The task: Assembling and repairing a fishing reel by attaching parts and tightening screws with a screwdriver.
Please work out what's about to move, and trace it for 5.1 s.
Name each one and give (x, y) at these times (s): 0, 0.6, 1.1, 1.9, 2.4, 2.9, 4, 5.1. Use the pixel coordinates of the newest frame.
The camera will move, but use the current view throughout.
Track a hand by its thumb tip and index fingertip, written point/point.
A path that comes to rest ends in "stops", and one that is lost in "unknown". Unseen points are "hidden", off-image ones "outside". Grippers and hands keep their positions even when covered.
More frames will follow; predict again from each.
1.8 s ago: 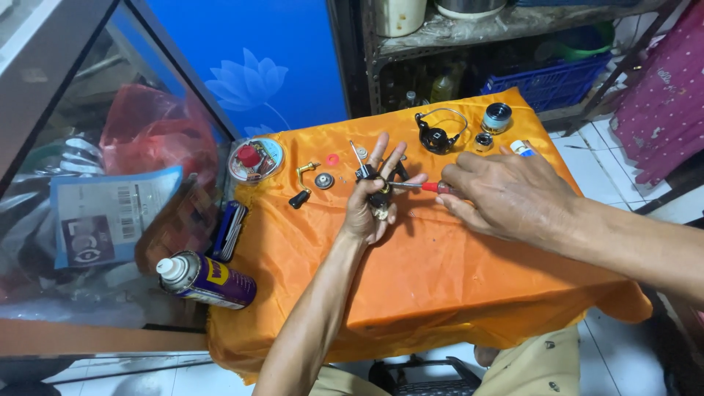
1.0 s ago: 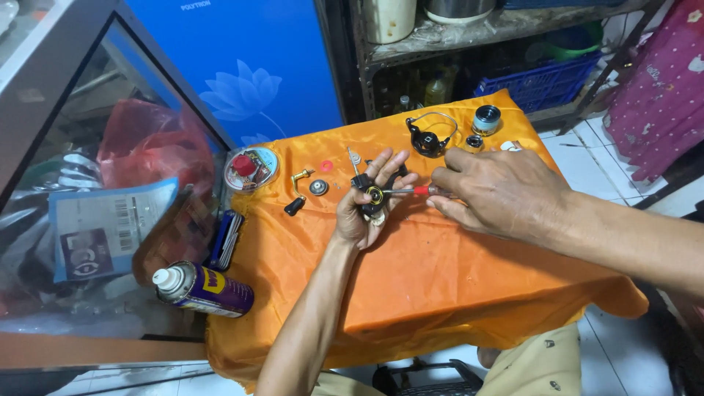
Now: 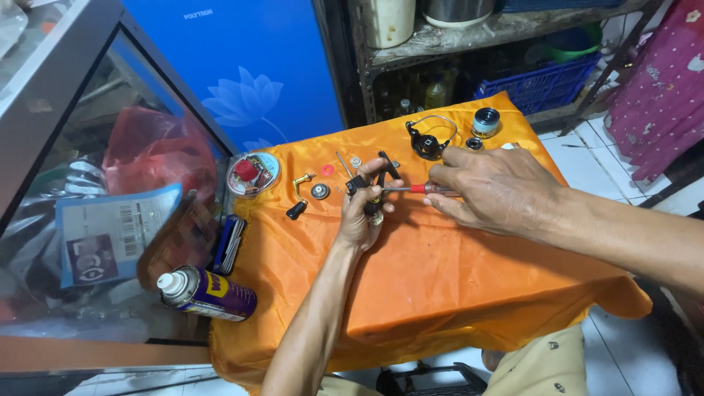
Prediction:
black and gold fishing reel body: (368, 195) (373, 198) (376, 203) stops
red-handled screwdriver: (419, 189) (426, 190) (426, 199) (425, 199) (428, 200) (430, 204) (432, 204) (426, 199)
left hand: (378, 189)/(382, 163) (385, 202)/(386, 153) (386, 205)/(395, 161) (370, 200)/(398, 155) (366, 199)/(400, 157) (358, 193)/(398, 156) (355, 193)/(394, 155) (357, 190)/(401, 160)
right hand: (434, 201)/(440, 184) (439, 199)/(446, 183) (436, 204)/(454, 196) (434, 208)/(450, 189) (430, 206)/(458, 189) (437, 208)/(461, 200) (440, 208)/(467, 204) (440, 209)/(446, 195)

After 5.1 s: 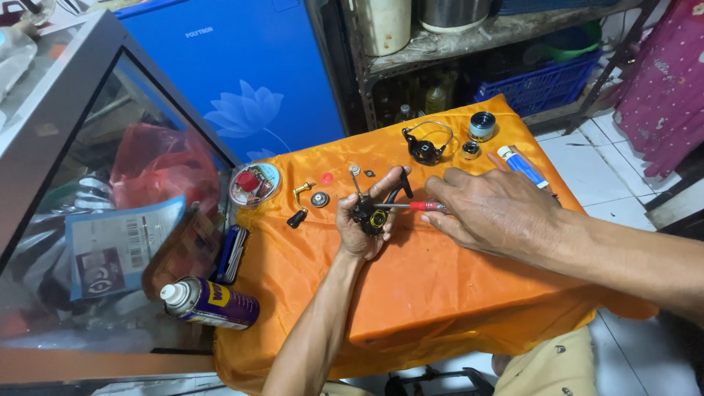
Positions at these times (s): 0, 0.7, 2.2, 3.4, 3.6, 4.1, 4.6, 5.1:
black and gold fishing reel body: (371, 215) (375, 217) (372, 219) (377, 222) (379, 223) stops
red-handled screwdriver: (418, 206) (422, 208) (423, 202) (427, 213) (430, 218) (436, 217) (423, 221) (422, 221)
left hand: (352, 198)/(395, 166) (359, 199)/(406, 180) (351, 197)/(402, 199) (354, 196)/(413, 206) (360, 196)/(410, 218) (359, 195)/(400, 231) (372, 202)/(400, 240) (369, 204)/(398, 244)
right hand: (432, 215)/(438, 200) (424, 203)/(449, 235) (435, 211)/(443, 194) (441, 223)/(440, 190) (438, 229)/(434, 213) (459, 231)/(424, 223) (453, 244)/(422, 220) (446, 238)/(421, 217)

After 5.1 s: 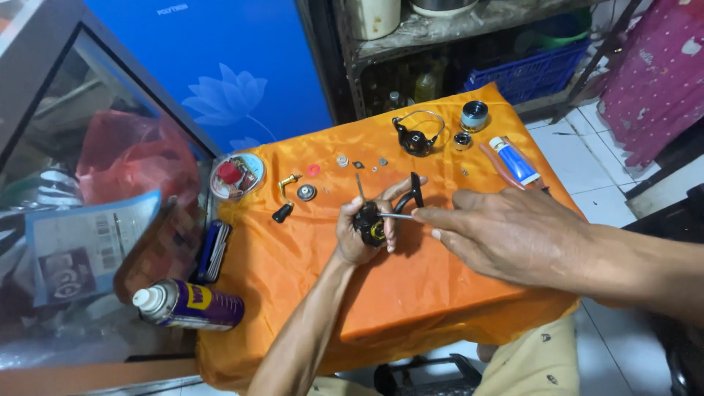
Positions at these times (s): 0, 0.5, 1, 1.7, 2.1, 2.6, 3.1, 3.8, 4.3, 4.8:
red-handled screwdriver: (416, 218) (442, 223) (437, 226) (442, 231) (445, 235) (435, 233) (446, 227) (436, 221) stops
left hand: (360, 199)/(390, 241) (365, 201)/(397, 242) (362, 205)/(396, 236) (368, 208)/(401, 237) (371, 213)/(402, 242) (370, 212)/(401, 241) (367, 210)/(399, 243) (372, 204)/(401, 236) (355, 199)/(400, 227) (362, 208)/(395, 229)
right hand: (442, 236)/(415, 213) (465, 236)/(443, 213) (452, 236)/(430, 223) (459, 238)/(441, 231) (461, 242)/(439, 233) (457, 250)/(427, 227) (489, 241)/(435, 228) (447, 237)/(434, 219) (451, 221)/(440, 227) (446, 231)/(436, 201)

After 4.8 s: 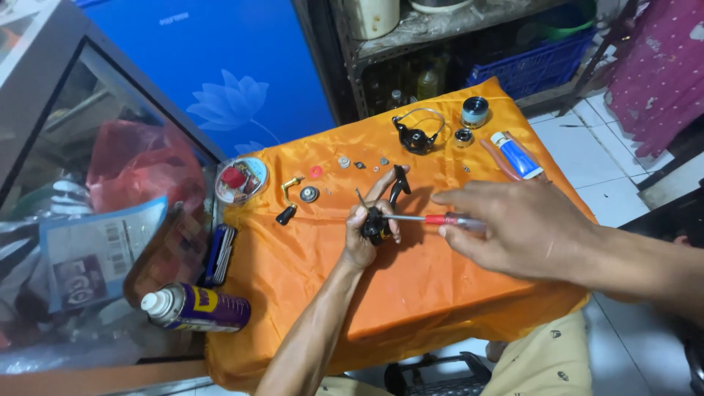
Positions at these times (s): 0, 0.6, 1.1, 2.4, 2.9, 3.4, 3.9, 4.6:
right hand: (448, 230)/(437, 200) (438, 231)/(439, 193) (441, 220)/(483, 239) (446, 228)/(462, 208) (440, 229)/(462, 208) (436, 231)/(457, 200) (432, 224)/(466, 208) (435, 231)/(462, 193)

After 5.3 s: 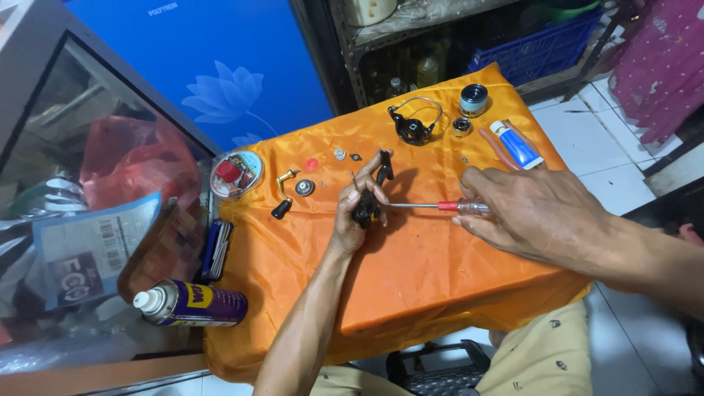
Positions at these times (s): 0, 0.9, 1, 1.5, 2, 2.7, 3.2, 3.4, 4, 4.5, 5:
black and gold fishing reel body: (366, 207) (378, 206) (379, 207) (356, 197) (332, 188) (342, 187) (345, 184) (346, 185) (354, 177) (362, 179) (369, 180)
red-handled screwdriver: (447, 206) (443, 213) (444, 214) (468, 206) (481, 200) (404, 221) (362, 183) (364, 184) (371, 177) (361, 198) (367, 204)
left hand: (360, 193)/(386, 204) (376, 186)/(391, 207) (378, 186)/(394, 209) (343, 172)/(368, 194) (310, 166)/(336, 178) (318, 165)/(347, 173) (319, 165)/(353, 165) (324, 165)/(356, 166) (323, 164)/(363, 154) (329, 171)/(370, 163) (345, 161)/(380, 162)
right hand: (460, 221)/(481, 198) (460, 225)/(469, 208) (461, 227)/(471, 209) (480, 220)/(499, 203) (484, 216)/(502, 212) (406, 238)/(414, 220) (356, 205)/(358, 198) (362, 203)/(363, 198) (367, 190)/(374, 171) (364, 206)/(367, 185) (369, 201)/(370, 186)

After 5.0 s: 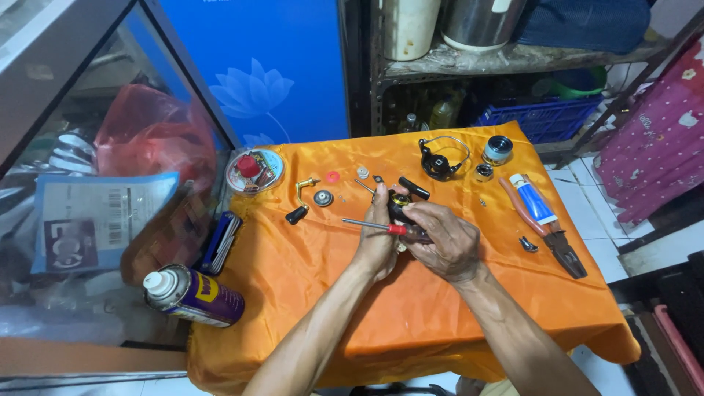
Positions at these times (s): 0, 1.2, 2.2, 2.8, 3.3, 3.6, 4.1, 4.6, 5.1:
black and gold fishing reel body: (399, 207) (395, 203) (397, 212) (397, 213) (381, 198) (379, 195) (380, 198) (379, 197) (374, 194)
red-handled screwdriver: (396, 230) (436, 197) (403, 209) (410, 215) (456, 213) (452, 216) (448, 213) (458, 220) (470, 260)
left hand: (379, 184)/(409, 192) (384, 189)/(410, 188) (403, 213)/(408, 193) (403, 210)/(411, 197) (395, 202)/(382, 177) (393, 201)/(376, 170) (397, 205)/(382, 174) (394, 202)/(379, 171) (389, 201)/(373, 173)
right hand: (398, 227)/(403, 212) (422, 201)/(439, 185) (420, 219)/(433, 218) (414, 230)/(422, 212) (474, 228)/(471, 209) (473, 231)/(463, 217) (466, 224)/(457, 211) (478, 233)/(467, 219) (483, 269)/(476, 257)

